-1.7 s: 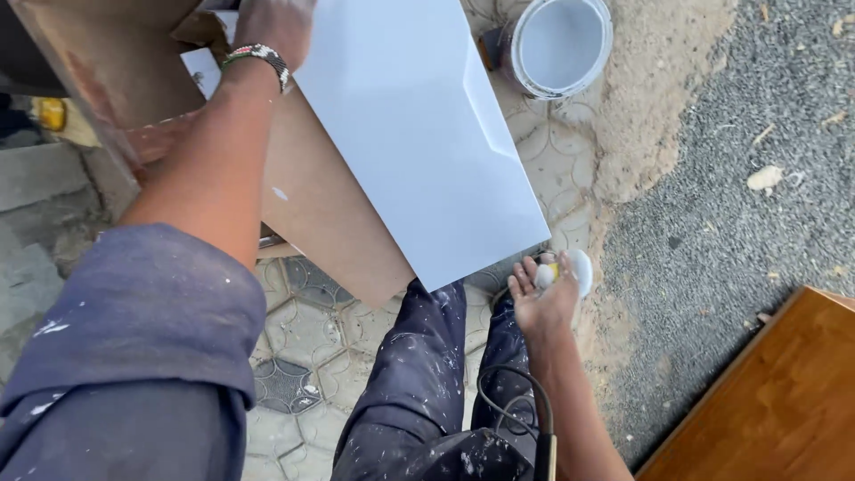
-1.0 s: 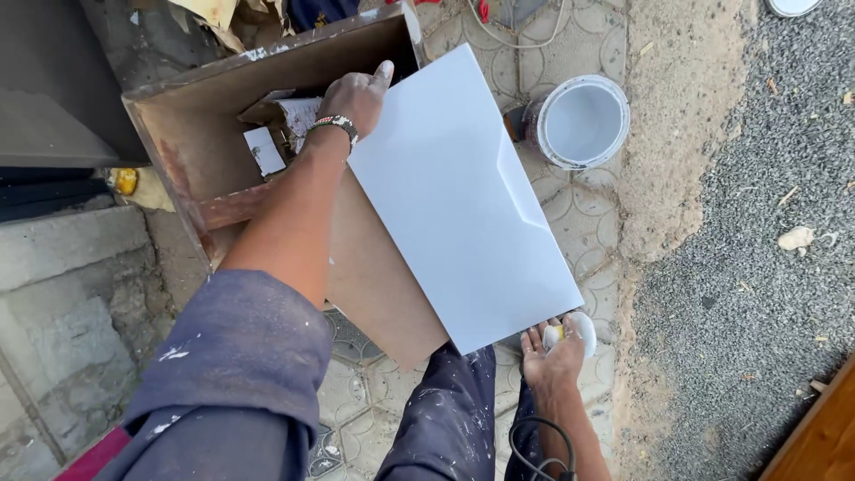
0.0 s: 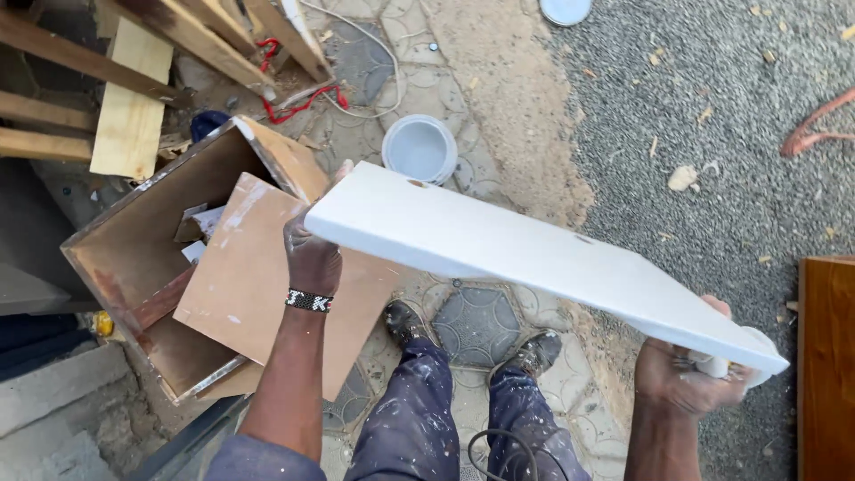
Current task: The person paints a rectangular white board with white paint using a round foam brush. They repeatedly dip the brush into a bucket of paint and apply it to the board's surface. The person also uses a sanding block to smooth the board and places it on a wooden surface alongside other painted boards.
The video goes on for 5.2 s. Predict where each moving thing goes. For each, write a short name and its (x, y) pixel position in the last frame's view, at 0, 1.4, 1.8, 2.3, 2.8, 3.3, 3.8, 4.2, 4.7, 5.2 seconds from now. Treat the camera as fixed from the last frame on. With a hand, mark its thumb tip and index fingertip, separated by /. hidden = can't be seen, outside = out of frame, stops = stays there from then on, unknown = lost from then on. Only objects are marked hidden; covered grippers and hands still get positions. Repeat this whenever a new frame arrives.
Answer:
white painted board with handle recess: (541, 261) outside outside outside outside outside outside outside outside outside
round white foam brush with yellow handle: (741, 358) outside outside outside outside outside outside outside outside outside
left hand: (350, 205)/(346, 174) outside outside outside outside outside outside outside outside outside
right hand: (751, 360)/(720, 315) outside outside outside outside outside outside outside outside outside

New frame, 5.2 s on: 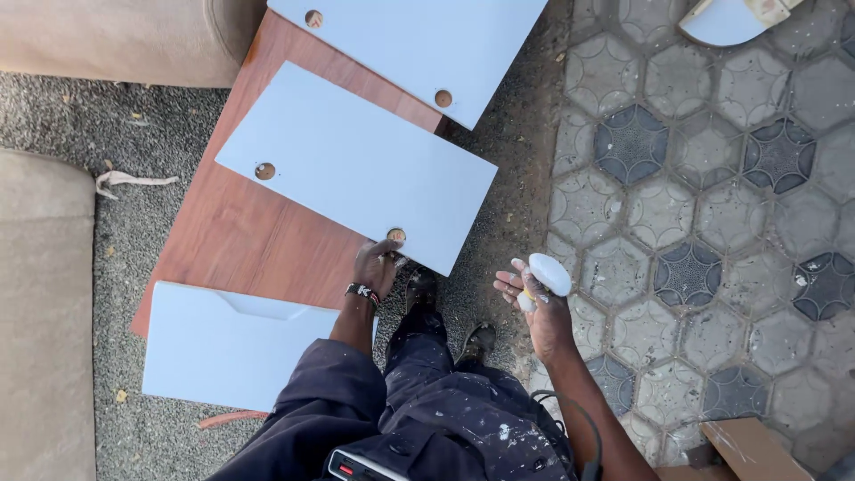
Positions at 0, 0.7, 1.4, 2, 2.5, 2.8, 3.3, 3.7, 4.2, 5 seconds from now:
white board with hinge holes and handle recess: (358, 167) (698, 474) outside outside outside outside outside outside outside outside
round white foam brush with yellow handle: (546, 278) outside outside outside outside outside outside outside outside (689, 428)
left hand: (401, 240)/(392, 233) (652, 468)/(653, 468) outside outside outside outside outside outside outside (692, 433)/(685, 436)
right hand: (528, 273)/(515, 260) outside outside outside outside outside outside outside outside (640, 432)/(641, 429)

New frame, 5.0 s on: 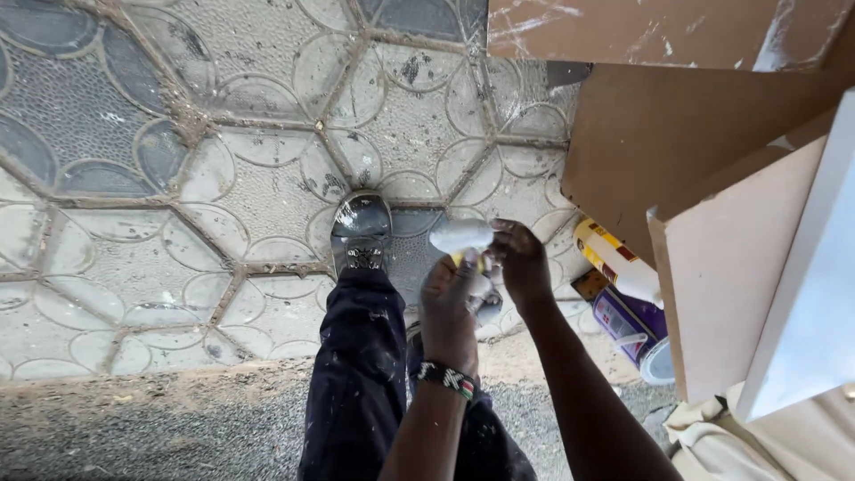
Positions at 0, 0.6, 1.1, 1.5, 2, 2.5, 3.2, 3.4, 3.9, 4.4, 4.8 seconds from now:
round white foam brush with yellow handle: (462, 240) (444, 258) (471, 276) (419, 299) outside outside (474, 69) (486, 217) outside outside outside
small brown panel with white paint scuffs: (655, 29) (655, 29) (655, 29) (655, 29) outside outside outside stops
left hand: (472, 248)/(478, 258) (451, 259)/(462, 265) (486, 288)/(486, 277) (449, 307)/(449, 299) outside/(598, 14) outside (500, 103)/(481, 124) (503, 245)/(492, 239) outside outside outside
right hand: (491, 241)/(492, 221) (489, 287)/(477, 316) (514, 321)/(508, 317) (510, 298)/(510, 275) outside outside (582, 88)/(672, 32) (538, 293)/(560, 249) outside outside outside

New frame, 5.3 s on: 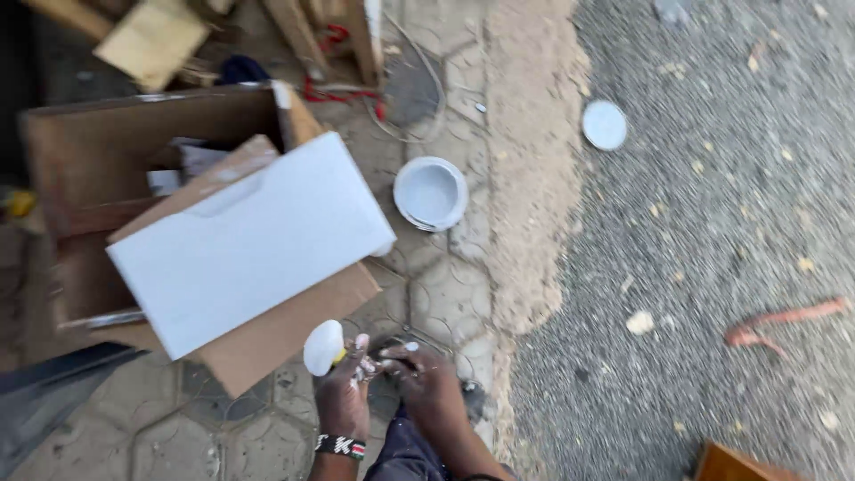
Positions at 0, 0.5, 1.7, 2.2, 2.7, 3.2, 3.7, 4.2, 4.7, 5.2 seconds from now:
round white foam brush with yellow handle: (326, 349) (294, 335) (688, 13) outside outside (663, 23) (691, 225) (610, 257) (484, 317) (228, 450)
dark grey sandpaper sheet: (672, 9) (672, 9) (672, 9) (672, 9) (672, 12) (684, 4) (668, 169) (626, 201) (469, 192) (282, 278)
left hand: (368, 339)/(348, 326) (325, 318)/(333, 318) (710, 26)/(718, 15) outside outside (669, 1)/(656, 11) (695, 193)/(661, 193) (620, 226)/(589, 237) (473, 287)/(465, 286) (235, 398)/(238, 388)
right hand: (391, 363)/(389, 352) (366, 312)/(364, 311) (762, 16)/(766, 11) outside/(715, 0) (680, 27)/(680, 28) (701, 10)/(690, 14) (675, 141)/(657, 144) (634, 202)/(603, 202) (463, 190)/(461, 191) (265, 326)/(270, 298)

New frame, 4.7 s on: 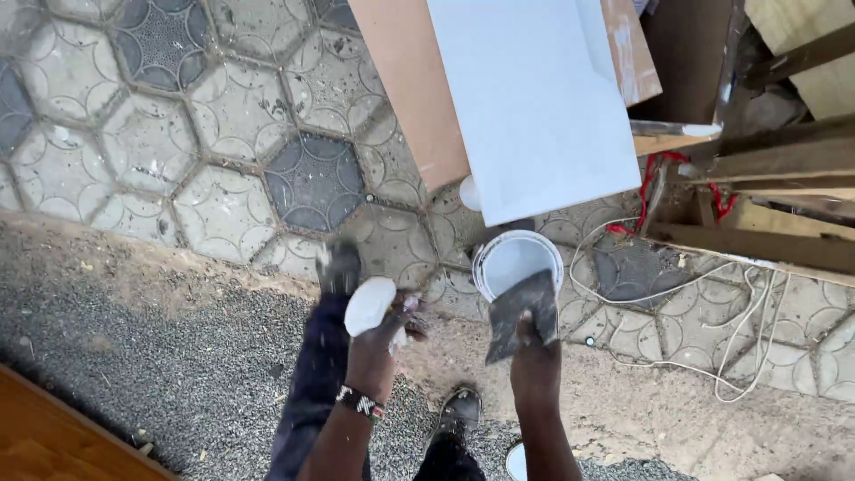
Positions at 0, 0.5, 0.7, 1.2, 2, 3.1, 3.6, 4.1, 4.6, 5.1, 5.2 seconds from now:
white board with hinge holes and handle recess: (534, 94) (534, 94) (534, 94) (503, 66) (486, 105) (455, 108) (458, 86) (455, 90) (458, 79) (458, 66) (455, 59)
round white foam brush with yellow handle: (371, 307) outside outside outside outside (476, 39) outside outside outside outside outside
dark grey sandpaper sheet: (521, 315) (473, 57) outside (545, 127) (556, 168) (608, 98) (622, 106) (582, 105) (604, 158) (507, 172) (533, 198)
left hand: (411, 303)/(413, 292) outside outside (541, 0)/(530, 33) outside (466, 79)/(491, 63) (517, 11)/(488, 31) (512, 13)/(484, 35) outside/(484, 23) outside/(488, 14) outside/(488, 17)
right hand: (529, 313)/(526, 307) (418, 25)/(451, 40) outside (521, 109)/(536, 114) (599, 169)/(579, 183) (577, 96)/(603, 68) (590, 108)/(625, 62) (563, 104)/(583, 78) (565, 129)/(599, 131) (478, 152)/(519, 151) (495, 169)/(536, 176)

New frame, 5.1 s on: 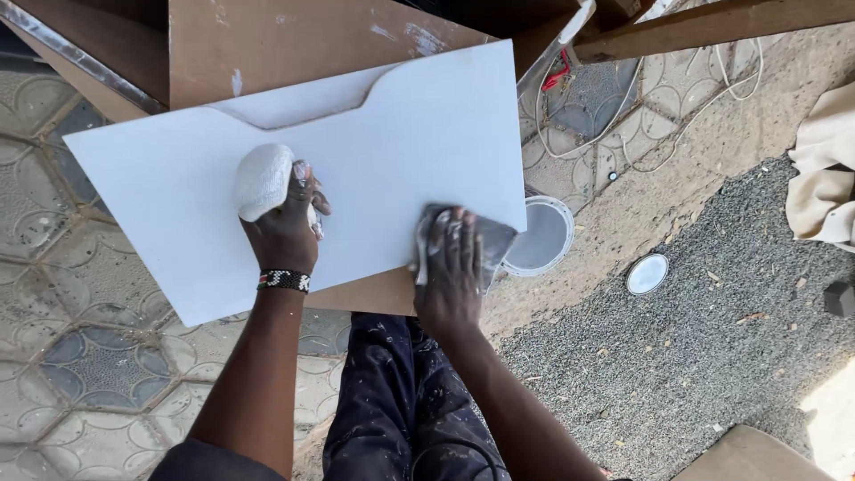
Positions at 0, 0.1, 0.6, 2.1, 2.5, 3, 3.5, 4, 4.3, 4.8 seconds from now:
white board with hinge holes and handle recess: (314, 180) (308, 180) (316, 182) (230, 230) (212, 228) (210, 230) (180, 257) (203, 234) (222, 224) (199, 234)
round white foam brush with yellow handle: (265, 182) (258, 183) (263, 174) (204, 320) (203, 315) (203, 307) (178, 324) (194, 317) (206, 311) (187, 315)
dark grey sandpaper sheet: (465, 244) (503, 239) (501, 211) (167, 146) (274, 227) (261, 265) (233, 256) (221, 275) (181, 217) (227, 275)
left hand: (298, 162)/(319, 199) (300, 163)/(319, 198) (317, 165)/(323, 178) (217, 304)/(218, 290) (212, 305)/(224, 282) (213, 298)/(224, 277) (182, 311)/(198, 297) (197, 303)/(219, 289) (221, 300)/(236, 285) (192, 304)/(211, 287)
right hand: (427, 253)/(451, 215) (454, 250)/(484, 214) (445, 218)/(483, 177) (233, 214)/(203, 191) (301, 234)/(250, 231) (253, 280)/(238, 231) (232, 284)/(223, 232) (202, 311)/(223, 226) (194, 253)/(175, 182) (214, 293)/(211, 228)

